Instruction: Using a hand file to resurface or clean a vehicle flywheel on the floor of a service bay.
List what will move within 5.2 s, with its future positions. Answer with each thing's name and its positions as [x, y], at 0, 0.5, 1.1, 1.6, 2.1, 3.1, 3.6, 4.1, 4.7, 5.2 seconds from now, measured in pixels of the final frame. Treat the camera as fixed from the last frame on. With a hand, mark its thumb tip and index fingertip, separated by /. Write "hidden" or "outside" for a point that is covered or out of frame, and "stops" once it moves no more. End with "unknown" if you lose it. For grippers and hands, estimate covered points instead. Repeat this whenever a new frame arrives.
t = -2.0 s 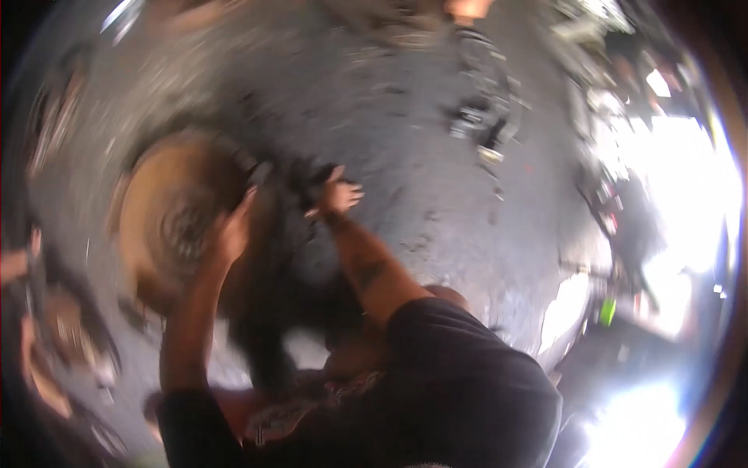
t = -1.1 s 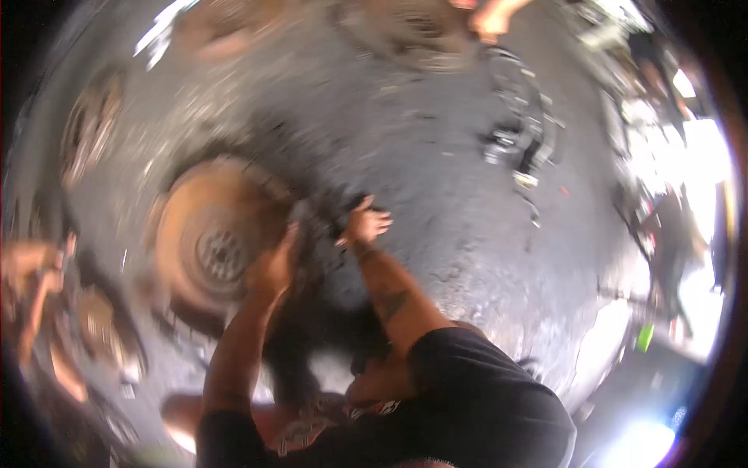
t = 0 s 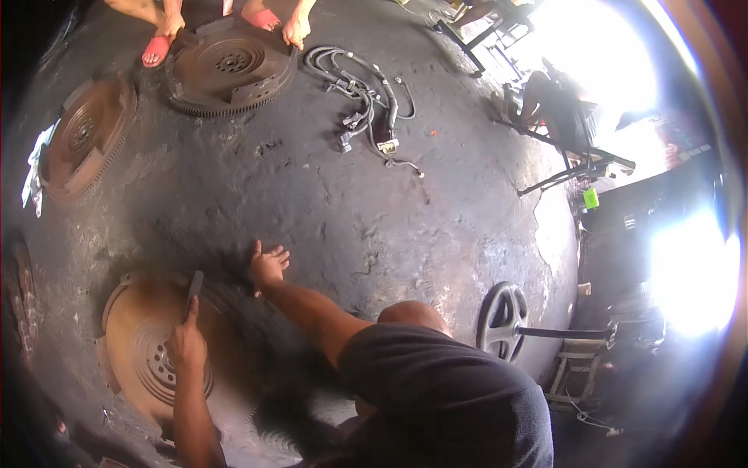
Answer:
flat metal hand file: [194, 290] [198, 275] [217, 344] [205, 338] [207, 321] [232, 306] [210, 405] [206, 383] [200, 378] [194, 390]
left hand: [193, 331]/[195, 298] [195, 313]/[195, 280] [207, 367]/[212, 341] [194, 361]/[200, 332] [194, 341]/[206, 316] [214, 324]/[232, 305] [221, 427]/[208, 404] [205, 415]/[206, 386] [207, 395]/[199, 379] [187, 409]/[184, 393]
right hand: [258, 291]/[262, 241] [254, 294]/[260, 241] [246, 299]/[259, 254] [268, 288]/[268, 231] [270, 285]/[271, 227] [265, 283]/[270, 224] [269, 281]/[268, 225] [267, 271]/[299, 228] unknown

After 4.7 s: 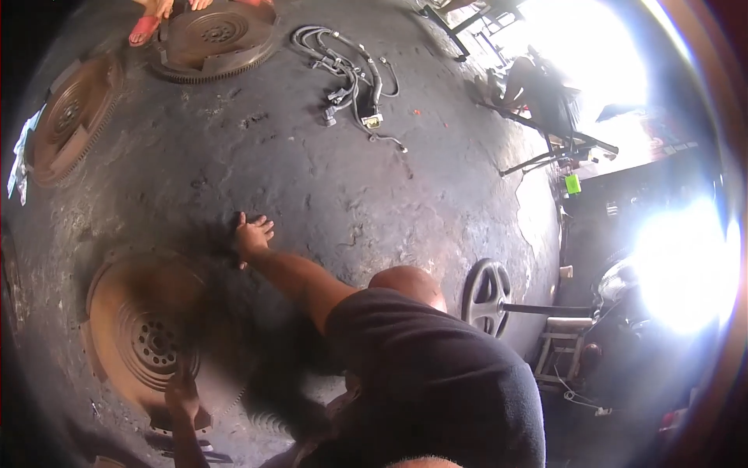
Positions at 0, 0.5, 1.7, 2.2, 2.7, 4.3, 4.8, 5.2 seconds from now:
flat metal hand file: [183, 360] [178, 373] [176, 354] [172, 359] [176, 369] [176, 367] [174, 349] [171, 336]
left hand: [191, 378]/[182, 362] [172, 394]/[168, 377] [182, 377]/[173, 350] [185, 382]/[172, 352] [185, 386]/[177, 362] [177, 386]/[174, 366] [183, 372]/[168, 347] [185, 361]/[167, 337]

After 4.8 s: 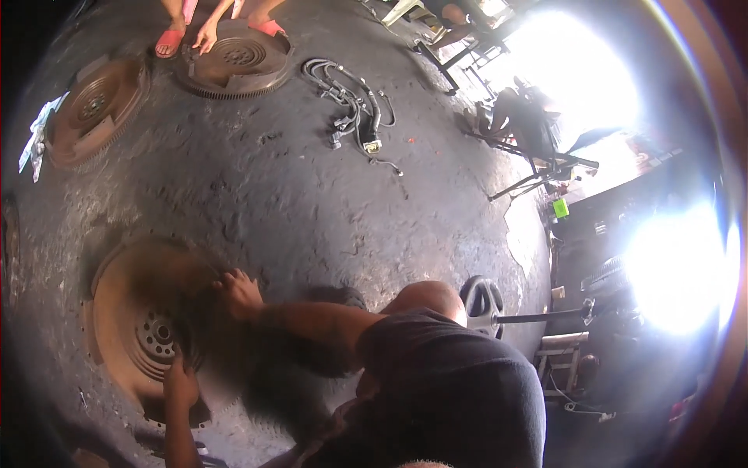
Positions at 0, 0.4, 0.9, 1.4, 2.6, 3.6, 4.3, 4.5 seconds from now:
flat metal hand file: [179, 340] [178, 327] [174, 329] [153, 310] [163, 307] [164, 307] [168, 313] [176, 330]
left hand: [186, 365]/[173, 337] [189, 354]/[174, 328] [190, 348]/[172, 324] [174, 333]/[154, 309] [178, 341]/[160, 311] [189, 343]/[165, 313] [192, 350]/[168, 320] [196, 349]/[169, 325]

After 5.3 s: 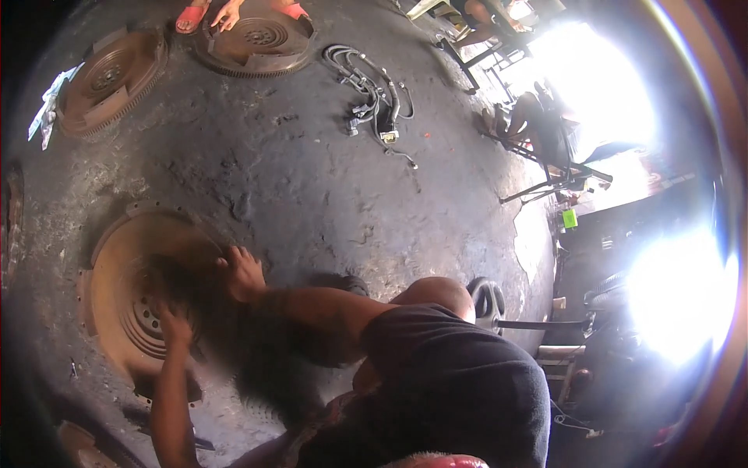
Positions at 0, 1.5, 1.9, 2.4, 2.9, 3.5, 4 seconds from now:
flat metal hand file: [159, 295] [157, 275] [134, 302] [177, 290] [114, 327] [105, 322] [112, 315]
left hand: [182, 306]/[161, 292] [162, 321]/[155, 280] [141, 335]/[138, 303] [174, 325]/[170, 294] [129, 349]/[107, 329] [126, 351]/[99, 329] [136, 346]/[104, 325]
right hand: [219, 262]/[228, 250] [228, 254]/[234, 246] [222, 269]/[226, 254] [240, 250]/[231, 251] [224, 252]/[230, 240] [236, 241]/[229, 240] [223, 254]/[228, 242]

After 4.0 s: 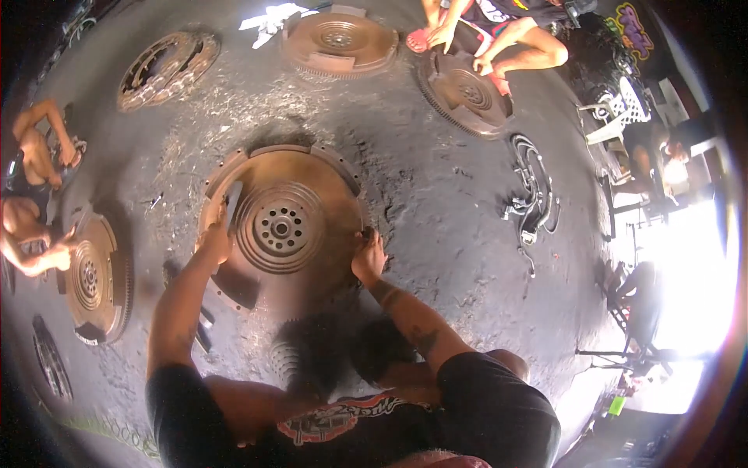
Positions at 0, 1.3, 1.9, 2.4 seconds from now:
flat metal hand file: [233, 201] [298, 264] hidden hidden
left hand: [230, 237]/[220, 200] [282, 270]/[286, 255] [270, 85]/[246, 64] [236, 141]/[234, 143]

